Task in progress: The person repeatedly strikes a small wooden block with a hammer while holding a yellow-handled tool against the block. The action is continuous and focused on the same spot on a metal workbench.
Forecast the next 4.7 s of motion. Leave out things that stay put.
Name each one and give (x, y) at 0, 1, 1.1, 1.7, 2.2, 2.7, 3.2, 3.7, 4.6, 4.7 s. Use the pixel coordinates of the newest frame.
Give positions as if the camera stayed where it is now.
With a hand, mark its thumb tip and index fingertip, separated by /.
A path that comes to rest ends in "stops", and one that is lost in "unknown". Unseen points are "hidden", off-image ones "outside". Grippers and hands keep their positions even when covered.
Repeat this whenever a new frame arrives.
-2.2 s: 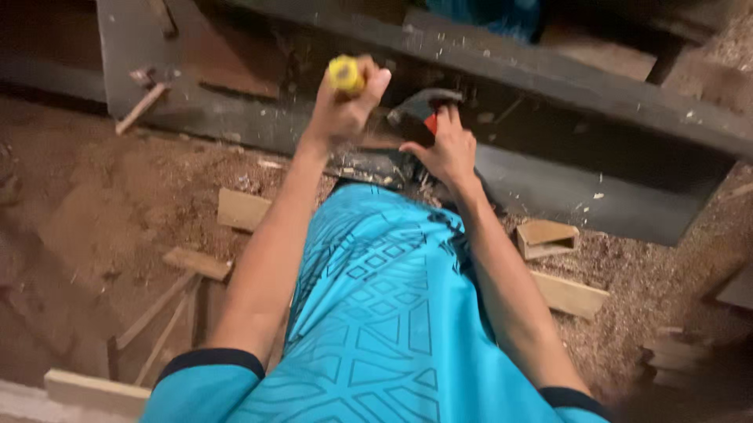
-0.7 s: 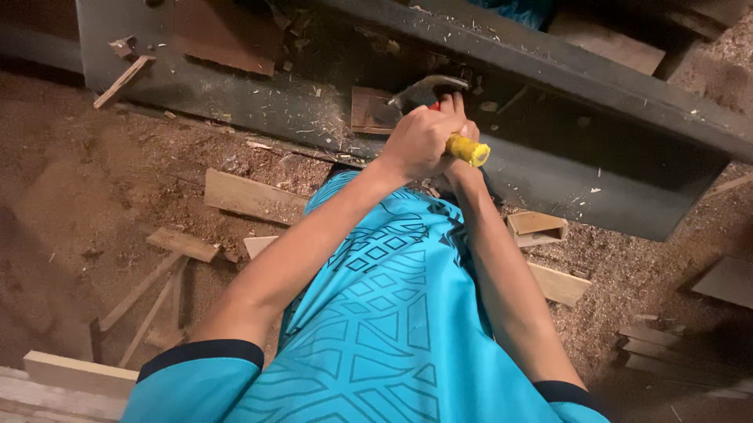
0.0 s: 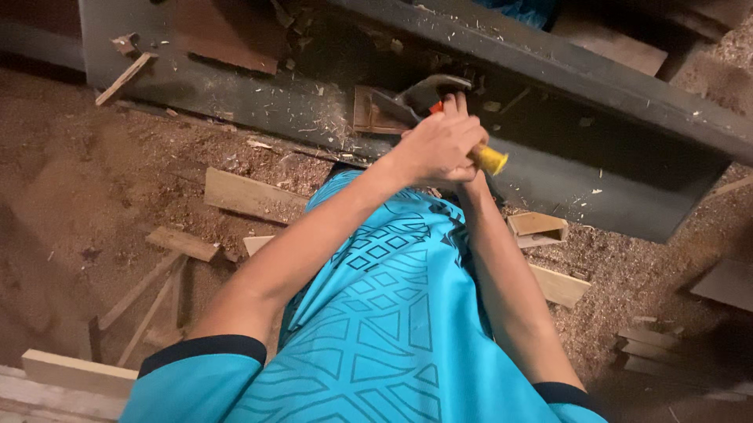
yellow-handled chisel: (478, 154) (482, 146) (481, 150) (465, 140) (451, 118) (446, 115) (493, 135) (491, 161) stops
claw hammer with orange and black handle: (437, 105) (439, 104) (439, 104) (536, 120) (523, 153) (549, 177) (611, 182) (622, 184) (608, 176) (607, 179)
small brown wooden block: (387, 113) (393, 110) (393, 110) (445, 126) stops
left hand: (469, 170)/(475, 146) (487, 142)/(472, 136) (489, 139)/(474, 137) (470, 145)/(462, 133) (461, 130)/(451, 120) (460, 116)/(451, 112) (497, 139)/(493, 130) (494, 159)/(492, 151) stops
right hand: (411, 139)/(440, 99) (433, 123)/(445, 94) (433, 125)/(447, 95) (511, 116)/(522, 109) (540, 168)/(530, 168) (544, 172)/(531, 179) (621, 184)/(586, 189) (632, 183)/(595, 185) (614, 176)/(586, 185) (608, 178)/(583, 189)

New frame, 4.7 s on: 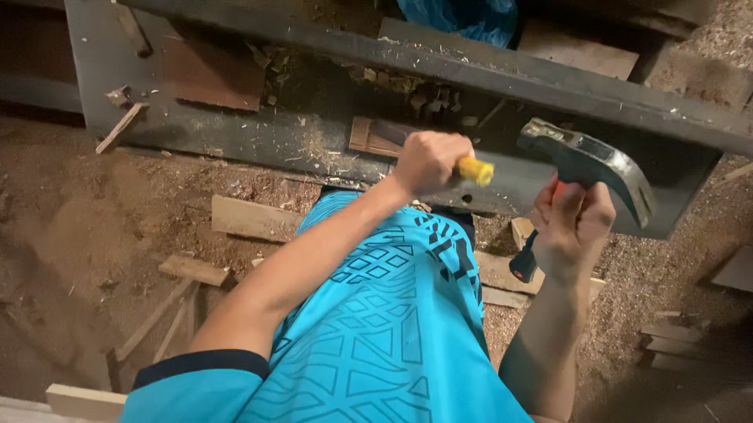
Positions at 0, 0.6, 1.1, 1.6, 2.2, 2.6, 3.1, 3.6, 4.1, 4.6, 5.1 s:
yellow-handled chisel: (467, 168) (443, 147) (439, 140) (428, 144) (430, 144) (429, 154) (424, 152) (429, 175) (453, 155) (452, 164) (425, 141)
claw hammer with orange and black handle: (573, 176) (559, 192) (592, 210) (508, 185) (590, 208) (568, 176) (555, 178) (546, 188) (562, 192) (556, 188) (487, 186)
left hand: (473, 169)/(463, 159) (454, 142)/(441, 144) (449, 142)/(436, 141) (450, 142)/(428, 142) (445, 145)/(427, 145) (440, 157)/(431, 153) (433, 150)/(425, 150) (431, 174)/(429, 169) (457, 159)/(452, 151) (459, 168)/(450, 158) (441, 145)/(423, 141)
right hand: (572, 176)/(554, 187) (549, 194)/(532, 205) (558, 200)/(550, 195) (518, 188)/(513, 198) (517, 187)/(511, 187) (550, 187)/(539, 200) (540, 186)/(527, 200) (533, 191)/(521, 203) (550, 195)/(535, 206) (541, 195)/(528, 206) (486, 193)/(482, 206)

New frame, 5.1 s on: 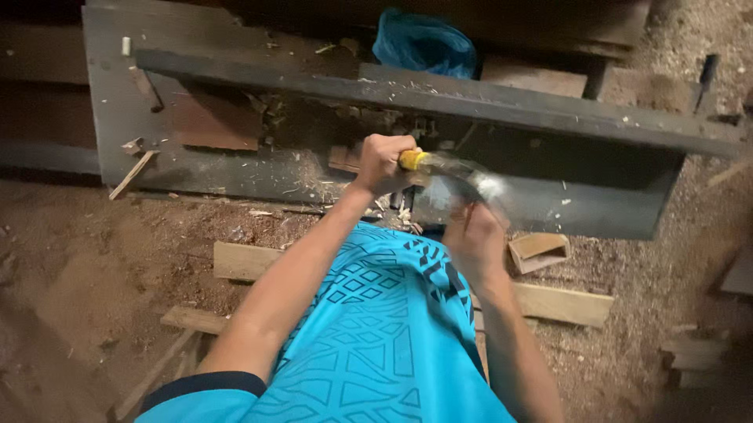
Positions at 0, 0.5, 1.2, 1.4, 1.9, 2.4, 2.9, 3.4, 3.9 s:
yellow-handled chisel: (407, 160) (399, 159) (392, 149) (390, 149) (385, 162) (377, 154) (375, 141) (378, 149) (329, 180)
claw hammer with orange and black handle: (466, 195) (491, 197) (455, 179) (561, 208) (498, 199) (440, 183) (453, 175) (511, 169) (382, 154)
left hand: (422, 163)/(405, 160) (416, 162)/(399, 158) (406, 152)/(391, 155) (405, 154)/(387, 156) (397, 155)/(382, 160) (387, 157)/(376, 157) (387, 149)/(372, 149) (380, 146)/(369, 143) (338, 174)/(328, 179)
right hand: (465, 201)/(464, 214) (481, 207)/(477, 206) (460, 206)/(456, 214) (525, 208)/(509, 206) (494, 212)/(480, 219) (443, 198)/(442, 208) (448, 183)/(443, 189) (468, 170)/(464, 171) (348, 161)/(357, 129)

